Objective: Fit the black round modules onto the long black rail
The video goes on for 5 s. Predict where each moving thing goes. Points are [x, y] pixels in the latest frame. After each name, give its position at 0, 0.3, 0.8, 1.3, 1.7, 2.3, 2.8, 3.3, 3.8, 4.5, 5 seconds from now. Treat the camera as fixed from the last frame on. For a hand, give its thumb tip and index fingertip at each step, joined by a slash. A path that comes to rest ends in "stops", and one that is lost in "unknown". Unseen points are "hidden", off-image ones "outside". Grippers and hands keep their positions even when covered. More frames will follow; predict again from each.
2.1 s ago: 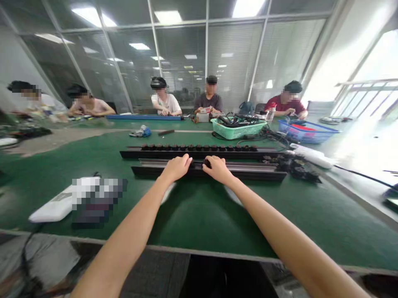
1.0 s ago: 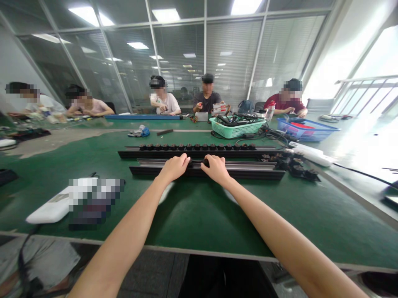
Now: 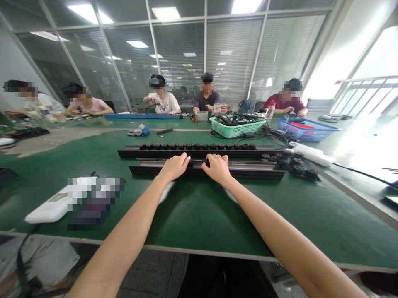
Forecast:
black round socket module: [208, 163] [208, 163] [209, 162] [210, 163] [210, 162] [211, 162] [213, 162] [214, 162] stops
right hand: [205, 163]/[207, 163] [206, 163]/[208, 163] [206, 162]/[208, 162] [208, 162]/[209, 162] [207, 163]/[210, 160] [208, 163]/[210, 161] [209, 164]/[210, 161] [210, 163]/[213, 164] stops

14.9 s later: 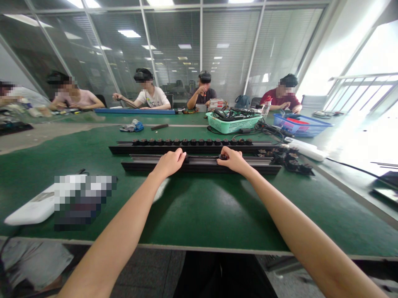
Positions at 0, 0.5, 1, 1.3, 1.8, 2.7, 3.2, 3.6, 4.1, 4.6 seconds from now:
left hand: [185, 154]/[182, 158] [185, 154]/[182, 159] [185, 154]/[182, 158] [185, 154]/[182, 159] [185, 154]/[182, 159] [184, 155]/[182, 157] [196, 161]/[184, 150] [202, 170]/[189, 154] stops

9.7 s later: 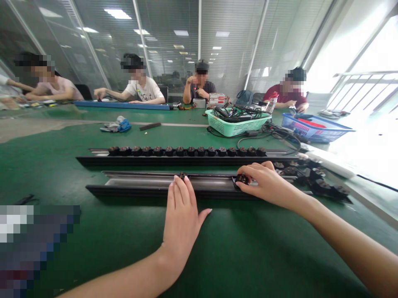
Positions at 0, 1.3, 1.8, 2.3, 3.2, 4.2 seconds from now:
black round socket module: [242, 180] [245, 181] [246, 180] [246, 181] [248, 180] [250, 180]
right hand: [238, 183]/[239, 180] [241, 183]/[242, 180] [243, 183]/[241, 179] [246, 184]/[242, 179] [248, 184]/[244, 179] [250, 184]/[247, 179]

